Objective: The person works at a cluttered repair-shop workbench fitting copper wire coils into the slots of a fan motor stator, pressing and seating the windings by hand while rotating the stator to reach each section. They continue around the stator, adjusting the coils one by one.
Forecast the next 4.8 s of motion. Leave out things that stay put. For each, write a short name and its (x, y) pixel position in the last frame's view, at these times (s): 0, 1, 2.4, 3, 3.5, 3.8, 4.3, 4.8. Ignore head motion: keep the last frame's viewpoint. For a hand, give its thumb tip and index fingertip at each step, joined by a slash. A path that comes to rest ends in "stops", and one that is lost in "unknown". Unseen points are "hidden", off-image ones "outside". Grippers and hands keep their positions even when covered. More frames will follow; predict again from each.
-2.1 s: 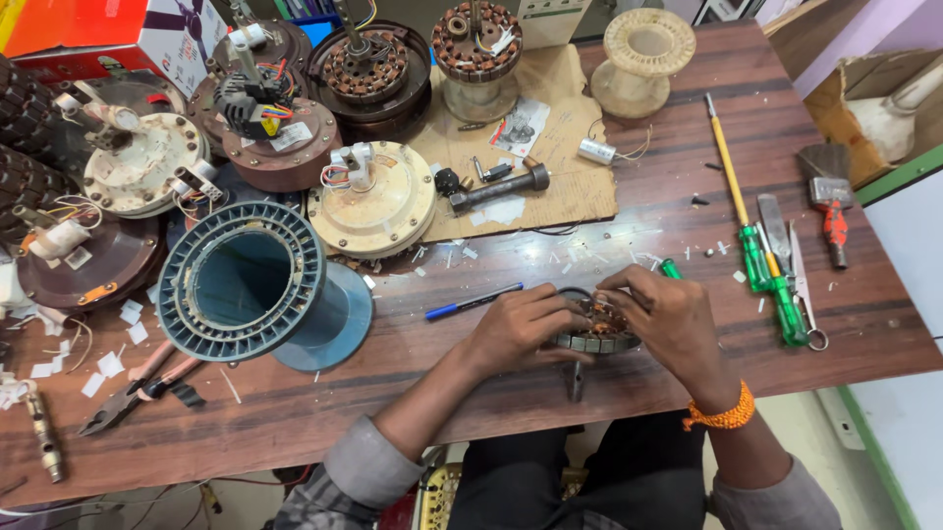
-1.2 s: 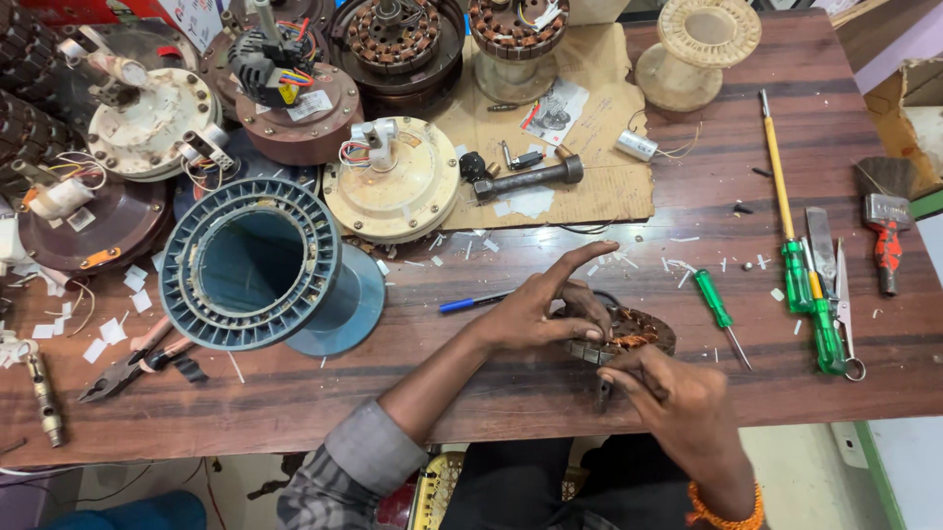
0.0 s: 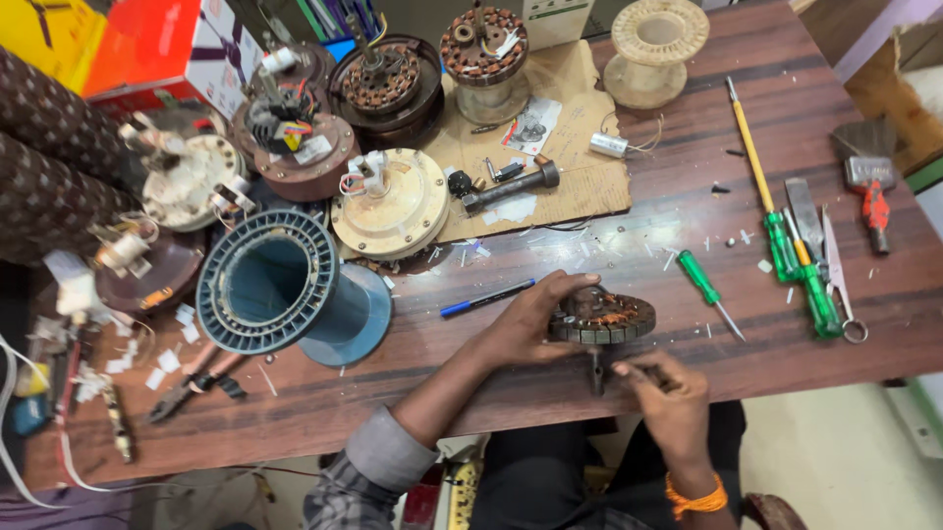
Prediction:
copper-wound fan stator with shaft: (601, 319) (593, 303) (614, 299) (618, 291) (626, 293) (630, 294) (625, 290) (636, 295)
left hand: (592, 354)/(596, 272) (564, 296)/(553, 244) (615, 326)/(606, 260) (624, 306)/(627, 273) (630, 306)/(633, 273) (633, 306)/(636, 273) (626, 307)/(630, 273) (640, 326)/(644, 281)
right hand: (626, 365)/(626, 363) (599, 277)/(606, 269) (644, 313)/(646, 320) (696, 294)/(673, 302) (701, 308)/(681, 313) (706, 317)/(688, 320) (699, 309)/(681, 315) (708, 309)/(690, 313)

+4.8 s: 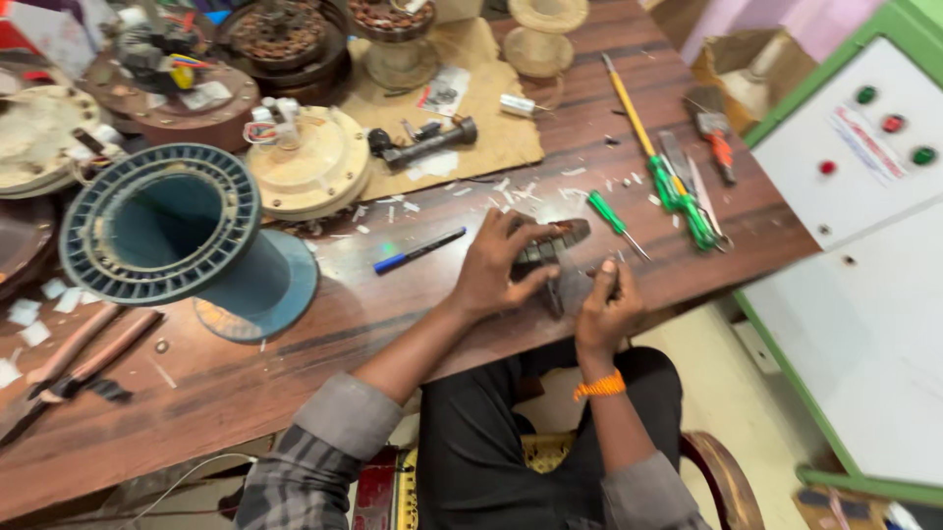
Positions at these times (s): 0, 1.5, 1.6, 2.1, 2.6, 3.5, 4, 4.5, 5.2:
copper-wound fan stator with shaft: (550, 243) (533, 262) (529, 263) (528, 270) (536, 273) (543, 260) (542, 261) (545, 264) (536, 267)
left hand: (557, 273)/(555, 228) (532, 297)/(513, 232) (530, 298)/(513, 238) (521, 302)/(518, 267) (534, 306)/(523, 270) (527, 276)/(516, 209) (518, 287)/(514, 212) (550, 307)/(548, 247) (545, 295)/(517, 244)
right hand: (611, 247)/(596, 257) (566, 301)/(562, 312) (564, 300)/(558, 306) (573, 326)/(565, 314) (547, 236)/(545, 237) (551, 310)/(556, 298) (547, 323)/(546, 317) (590, 294)/(592, 283) (544, 255)/(549, 243)

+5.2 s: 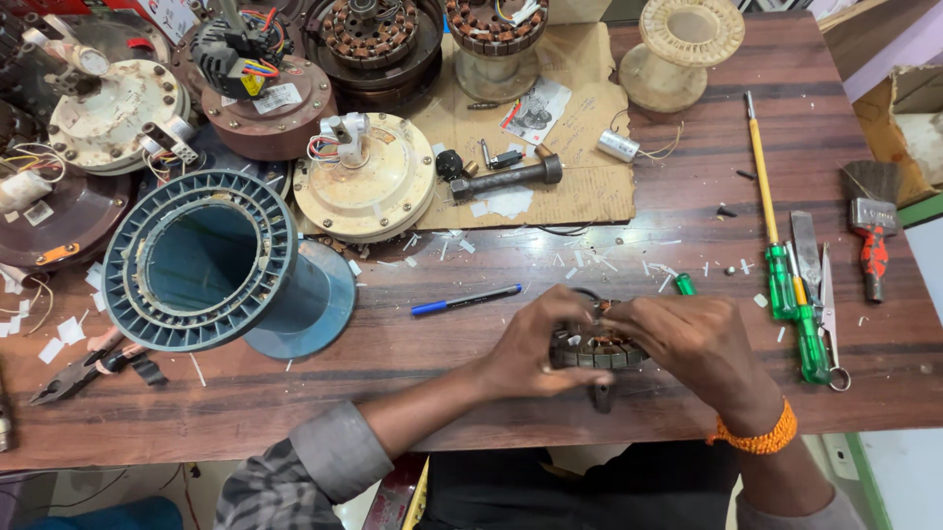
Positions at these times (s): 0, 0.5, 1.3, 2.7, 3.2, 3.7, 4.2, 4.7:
left hand: (602, 370)/(583, 309) (599, 338)/(590, 246) (601, 376)/(621, 296) (593, 323)/(577, 265) (576, 331)/(582, 276) (612, 369)/(611, 300) (593, 361)/(596, 301) (599, 364)/(580, 286)
right hand: (612, 328)/(621, 316) (615, 352)/(638, 345) (618, 395)/(621, 389) (607, 307)/(618, 301) (595, 372)/(608, 368) (637, 376)/(640, 367) (645, 358)/(652, 345) (608, 309)/(621, 300)

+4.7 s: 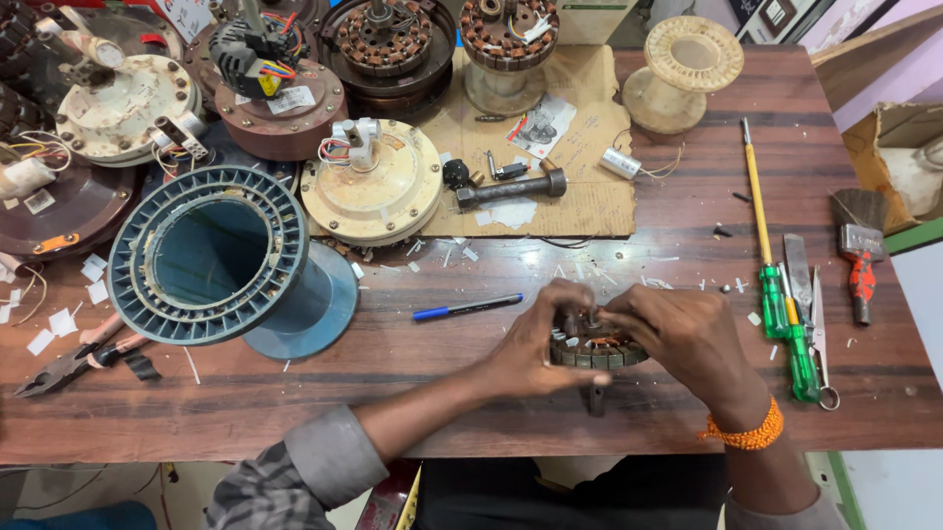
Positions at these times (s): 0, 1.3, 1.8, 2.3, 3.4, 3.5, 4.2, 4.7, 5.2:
left hand: (596, 375)/(581, 297) (611, 380)/(621, 303) (578, 369)/(604, 316) (575, 375)/(589, 334) (579, 340)/(592, 275) (577, 351)/(597, 289) (588, 371)/(603, 332) (598, 373)/(604, 339) (573, 310)/(566, 251)
right hand: (607, 321)/(620, 313) (632, 391)/(638, 391) (658, 393)/(660, 380) (628, 319)/(630, 310) (589, 397)/(598, 391) (585, 403)/(590, 396) (636, 369)/(644, 358) (631, 352)/(639, 346) (602, 322)/(612, 311)

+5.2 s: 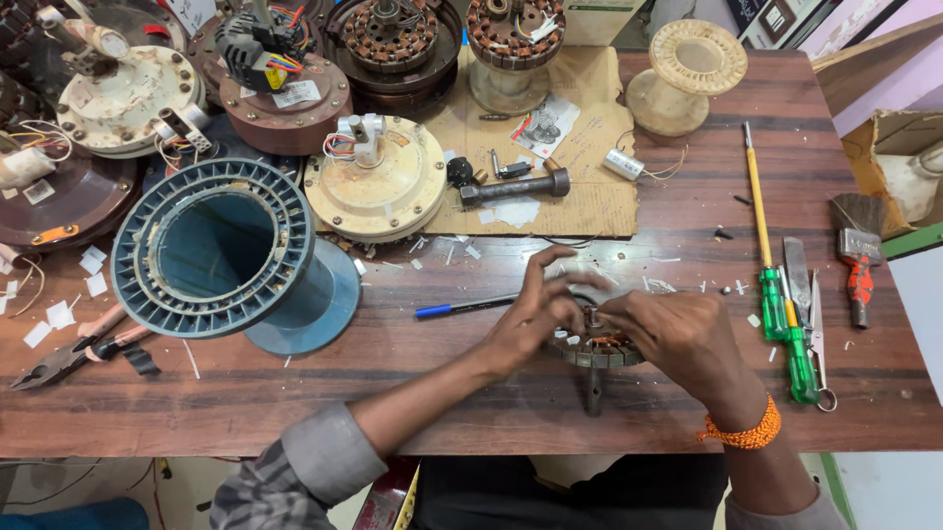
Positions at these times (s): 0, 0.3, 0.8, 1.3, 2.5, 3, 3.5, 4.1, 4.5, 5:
left hand: (575, 309)/(569, 250) (595, 338)/(586, 244) (585, 341)/(606, 269) (594, 378)/(615, 315) (581, 324)/(569, 280) (578, 349)/(588, 276) (576, 374)/(593, 302) (588, 373)/(608, 332) (593, 379)/(605, 330) (600, 376)/(600, 325)
right hand: (604, 322)/(614, 311) (606, 332)/(625, 329) (597, 398)/(608, 397) (638, 402)/(642, 391) (603, 311)/(614, 302) (596, 386)/(609, 374) (593, 409)/(594, 402) (641, 377)/(651, 370) (627, 372)/(640, 369) (631, 356)/(645, 348)

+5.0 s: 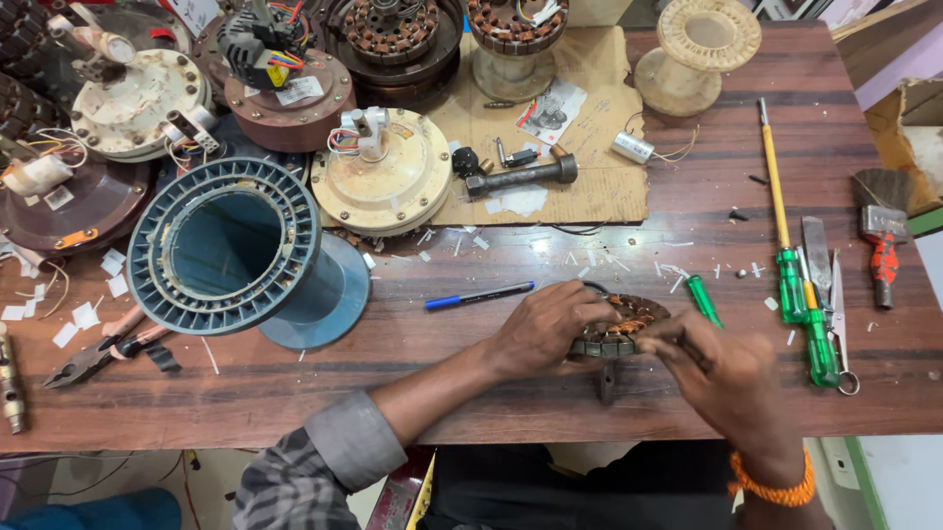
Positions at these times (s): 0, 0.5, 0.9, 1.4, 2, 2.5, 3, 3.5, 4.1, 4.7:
left hand: (613, 363)/(612, 312) (618, 364)/(602, 313) (613, 312)/(601, 255) (602, 331)/(611, 264) (599, 329)/(611, 265) (600, 329)/(612, 270) (617, 382)/(629, 304) (599, 355)/(614, 318) (593, 354)/(606, 321) (600, 325)/(586, 243)
right hand: (644, 343)/(658, 334) (629, 286)/(638, 281) (632, 291)/(640, 286) (645, 374)/(652, 361) (658, 361)/(662, 347) (627, 387)/(628, 373) (632, 398)/(634, 386) (666, 366)/(668, 350) (635, 301)/(629, 287) (621, 300)/(627, 290)

